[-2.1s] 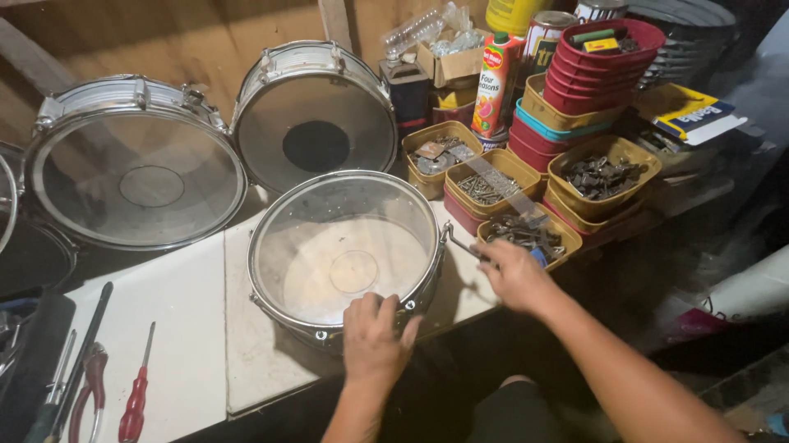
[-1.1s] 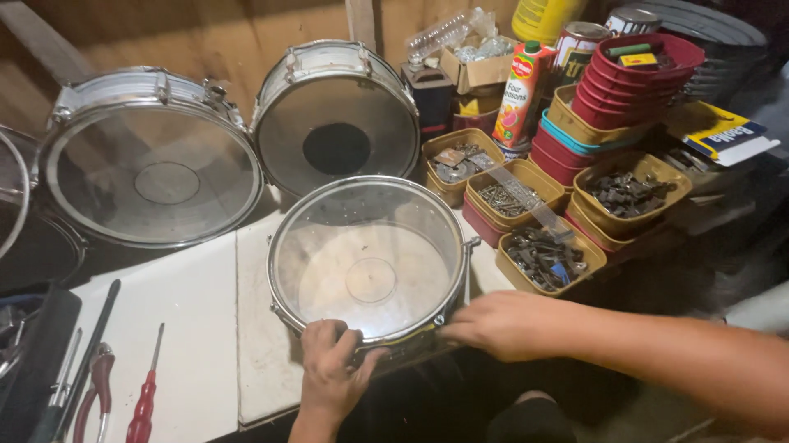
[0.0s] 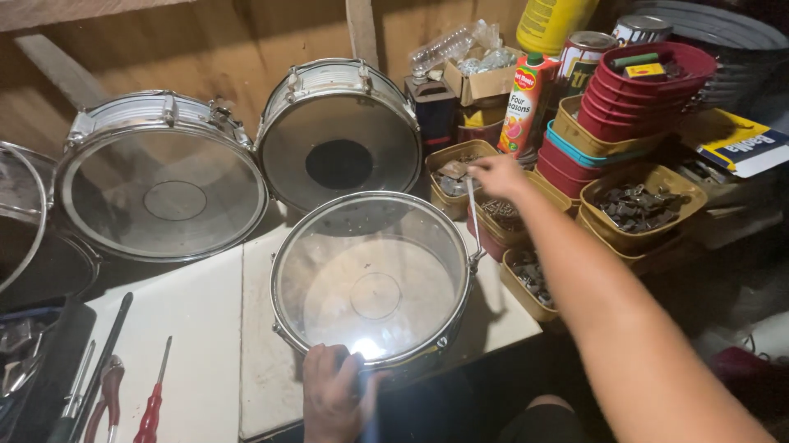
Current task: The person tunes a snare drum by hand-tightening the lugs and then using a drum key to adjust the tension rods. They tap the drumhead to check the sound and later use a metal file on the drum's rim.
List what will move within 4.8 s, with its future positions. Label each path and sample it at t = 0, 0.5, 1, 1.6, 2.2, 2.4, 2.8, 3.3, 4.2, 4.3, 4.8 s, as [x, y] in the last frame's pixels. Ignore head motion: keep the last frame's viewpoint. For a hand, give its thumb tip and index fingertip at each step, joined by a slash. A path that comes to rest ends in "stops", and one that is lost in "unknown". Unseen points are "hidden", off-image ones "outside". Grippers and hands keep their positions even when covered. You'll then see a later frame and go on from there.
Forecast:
long metal drum key wrench: [473, 215] [524, 246] [524, 255] [527, 243] [493, 302] [488, 300] [483, 304] [482, 285] [494, 248] [499, 258] [477, 308]
left hand: [387, 367]/[357, 372] [391, 367]/[365, 364] [414, 365]/[387, 364] [418, 365]/[390, 365] [428, 355]/[399, 359] [429, 356]/[400, 359] [423, 361]/[400, 355] [382, 370]/[356, 359] [408, 351]/[376, 361] [409, 350]/[376, 359] [411, 349]/[382, 355]
right hand: [467, 168]/[471, 164] [585, 243]/[585, 231] [568, 275]/[583, 270] [464, 232]/[469, 225] [466, 309]/[462, 288] [466, 314]/[458, 295] [462, 317]/[453, 302] [462, 301]/[453, 279] [532, 251]/[523, 227] [550, 275]/[539, 243] [489, 361]/[490, 350]

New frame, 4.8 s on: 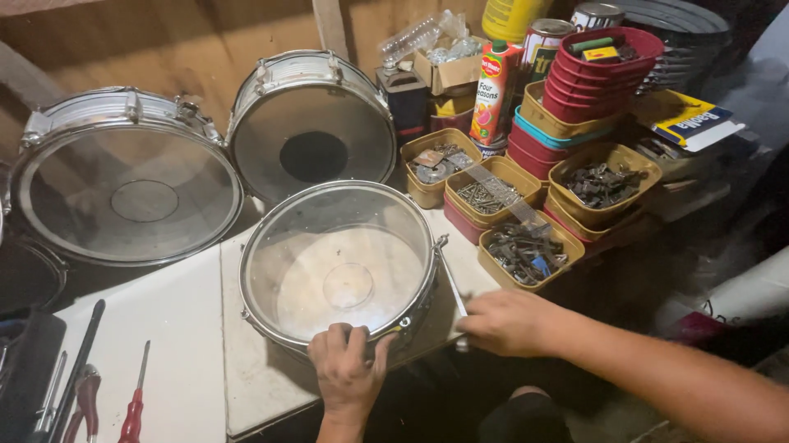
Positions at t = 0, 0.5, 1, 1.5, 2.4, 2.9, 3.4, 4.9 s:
long metal drum key wrench: [454, 289] [343, 224] [439, 207] [487, 244] [502, 238] [499, 229] [499, 220] [474, 296]
left hand: [392, 333]/[363, 341] [385, 334]/[361, 334] [381, 333]/[357, 336] [385, 332]/[361, 335] [406, 322]/[381, 332] [400, 342]/[376, 327] [335, 362]/[305, 334] [332, 366]/[310, 336]
right hand: [467, 339]/[468, 329] [337, 255]/[328, 217] [418, 163]/[430, 160] [527, 246]/[537, 238] [439, 229]/[446, 217] [435, 231]/[440, 221] [435, 234]/[436, 218] [420, 316]/[418, 288]

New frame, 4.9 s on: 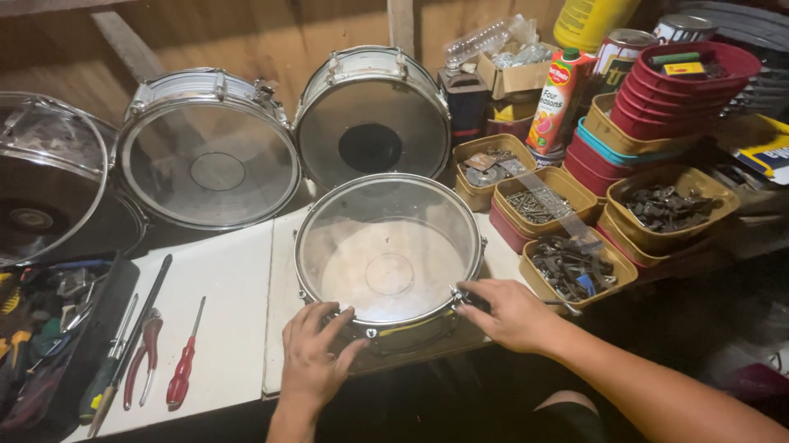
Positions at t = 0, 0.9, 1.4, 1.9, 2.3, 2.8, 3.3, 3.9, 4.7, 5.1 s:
small drum with clear head: [388, 256] [394, 254] [372, 261] [371, 261] [369, 261] [369, 260] [369, 260] [369, 262] [372, 265] [378, 256]
long metal drum key wrench: [515, 300] [525, 258] [508, 237] [511, 290] [457, 270] [429, 217] [503, 217] [518, 274] [534, 267] [533, 272]
left hand: [368, 345]/[351, 313] [412, 328]/[376, 325] [419, 322]/[384, 339] [421, 322]/[387, 339] [417, 330]/[388, 341] [411, 330]/[386, 340] [412, 325]/[384, 343] [414, 324]/[387, 341] [375, 352]/[361, 328] [405, 321]/[387, 319]
right hand: [459, 312]/[459, 285] [555, 258]/[556, 237] [537, 240]/[540, 212] [553, 350]/[535, 334] [426, 319]/[418, 314] [378, 197]/[382, 192] [527, 175]/[533, 178] [560, 304]/[566, 300] [472, 241]/[495, 254] [471, 280]/[488, 278]

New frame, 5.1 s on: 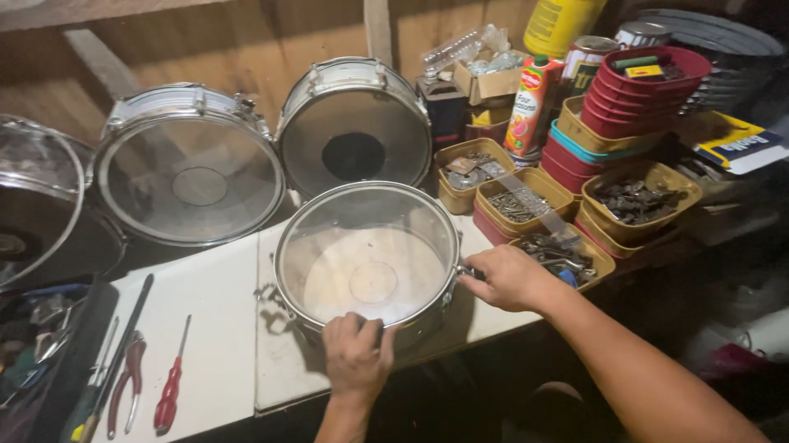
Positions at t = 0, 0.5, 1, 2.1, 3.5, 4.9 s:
long metal drum key wrench: [518, 268] [520, 248] [513, 252] [497, 234] [455, 197] [522, 205]
left hand: [397, 325]/[379, 325] [432, 305]/[413, 320] [431, 303]/[413, 321] [361, 336]/[331, 321] [387, 330]/[357, 337] [348, 350]/[327, 341]
right hand: [459, 280]/[475, 277] [462, 264]/[478, 262] [464, 266]/[462, 255] [520, 241]/[518, 218] [423, 154]/[433, 151] [461, 207]/[480, 211]

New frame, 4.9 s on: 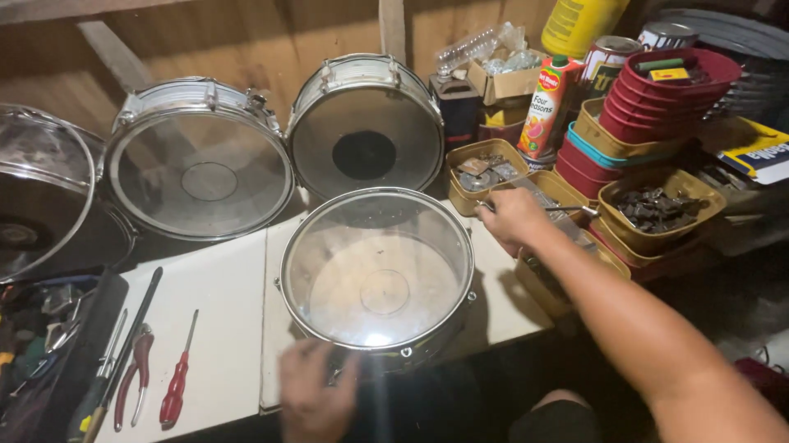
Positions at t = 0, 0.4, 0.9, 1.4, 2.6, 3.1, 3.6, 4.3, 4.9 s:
long metal drum key wrench: [539, 208] [498, 283] [490, 287] [485, 286] [486, 262] [393, 223] [477, 195] [514, 234] [512, 217]
left hand: [357, 352]/[336, 342] [344, 359]/[332, 327] [343, 362]/[332, 326] [338, 355]/[317, 331] [424, 340]/[387, 353] [420, 341]/[386, 352] [420, 343]/[387, 355] [426, 338]/[392, 351] [433, 329]/[402, 342]
right hand: [475, 208]/[494, 213] [476, 290]/[474, 276] [469, 296]/[462, 280] [481, 316]/[469, 278] [496, 322]/[479, 302] [381, 238]/[359, 209] [466, 155]/[478, 148] [532, 242]/[561, 250] [456, 214]/[475, 217]

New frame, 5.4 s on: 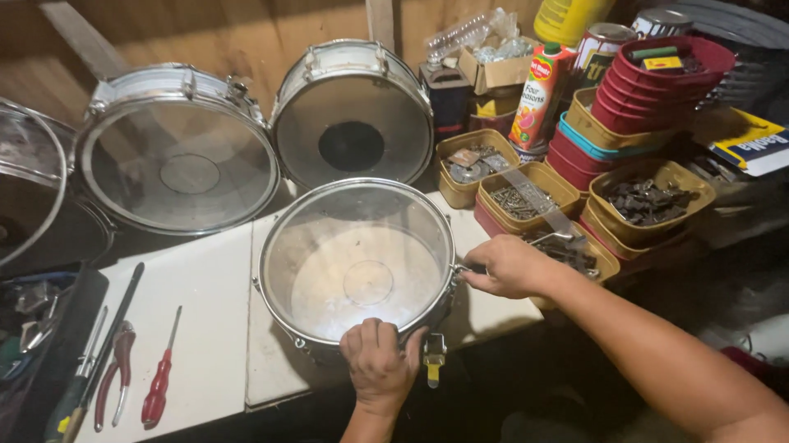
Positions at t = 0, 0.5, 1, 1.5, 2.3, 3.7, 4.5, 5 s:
small drum with clear head: [357, 265] [358, 268] [357, 266] [359, 267] [360, 271] [363, 264] [345, 280] [348, 280]
long metal drum key wrench: [518, 249] [516, 248] [507, 251] [488, 266] [470, 270] [514, 242] [500, 217] [469, 265]
left hand: [423, 326]/[392, 340] [423, 326]/[392, 342] [384, 351]/[348, 330] [343, 356]/[309, 332] [408, 349]/[364, 360] [405, 349]/[367, 352] [412, 347]/[379, 369] [423, 336]/[392, 351]
right hand: [462, 278]/[473, 272] [464, 276]/[471, 270] [459, 279]/[462, 268] [485, 290]/[489, 264] [496, 350]/[465, 326] [552, 244]/[562, 252] [434, 217]/[457, 221] [445, 271]/[452, 268]

